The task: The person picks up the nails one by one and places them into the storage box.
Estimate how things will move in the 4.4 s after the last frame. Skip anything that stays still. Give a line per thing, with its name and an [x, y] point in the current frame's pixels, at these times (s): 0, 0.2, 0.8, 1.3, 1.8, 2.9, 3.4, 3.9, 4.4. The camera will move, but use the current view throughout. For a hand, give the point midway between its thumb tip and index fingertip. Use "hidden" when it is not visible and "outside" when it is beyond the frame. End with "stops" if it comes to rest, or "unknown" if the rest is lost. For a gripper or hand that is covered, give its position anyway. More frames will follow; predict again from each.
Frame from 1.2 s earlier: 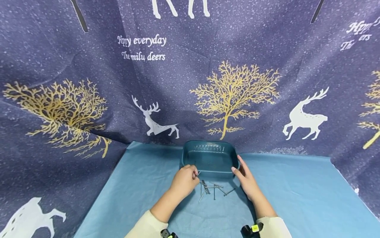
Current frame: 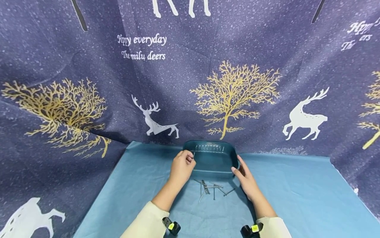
metal nail: [194, 155] [193, 154] hidden hidden hidden hidden hidden [193, 165] [193, 165]
left hand: [192, 160] [191, 159] [190, 151] [192, 156] [194, 162] [198, 174] [199, 177] [200, 182] [200, 188]

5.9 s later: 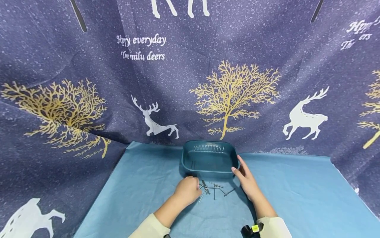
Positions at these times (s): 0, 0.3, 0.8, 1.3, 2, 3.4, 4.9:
metal nail: [201, 187] [201, 186] [202, 184] [203, 179] [201, 172] [198, 158] [201, 162]
left hand: [197, 193] [196, 191] [198, 190] [199, 184] [198, 178] [196, 163] [201, 166]

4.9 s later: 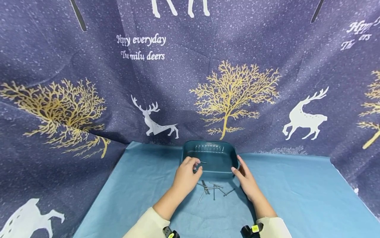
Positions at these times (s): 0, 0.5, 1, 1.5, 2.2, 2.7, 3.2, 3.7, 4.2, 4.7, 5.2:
metal nail: [201, 197] [201, 197] [201, 197] [201, 197] [201, 197] [201, 197] [203, 194] [204, 191] [205, 190] [204, 188] [205, 184]
left hand: [201, 166] [202, 169] [203, 173] [203, 177] [204, 184] [203, 189] [200, 195] [200, 196] [200, 196] [200, 194] [201, 189]

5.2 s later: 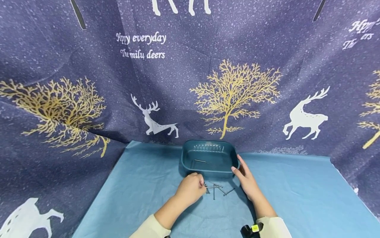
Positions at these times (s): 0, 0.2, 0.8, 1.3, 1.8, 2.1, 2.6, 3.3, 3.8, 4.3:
metal nail: [205, 184] [205, 181] [205, 177] [204, 173] [204, 169] [203, 166] [203, 163] [202, 159] [199, 156] [200, 159]
left hand: [201, 188] [201, 186] [201, 182] [201, 179] [201, 175] [200, 173] [200, 169] [200, 164] [197, 159] [197, 156]

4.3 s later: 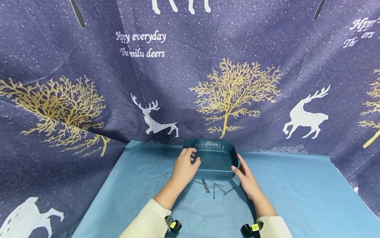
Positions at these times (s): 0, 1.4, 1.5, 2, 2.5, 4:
left hand: [197, 155] [198, 165] [198, 165] [198, 169] [199, 172] [202, 183]

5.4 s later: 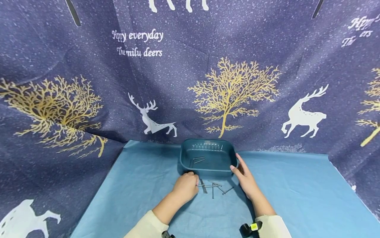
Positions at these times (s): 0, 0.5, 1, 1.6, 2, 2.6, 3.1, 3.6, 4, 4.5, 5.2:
metal nail: [200, 186] [200, 186] [200, 184] [200, 183] [200, 183] [199, 180] [198, 175] [197, 169] [196, 166] [195, 162] [196, 160]
left hand: [194, 189] [194, 189] [195, 187] [196, 187] [197, 187] [197, 183] [198, 176] [197, 171] [197, 167] [196, 163] [197, 160]

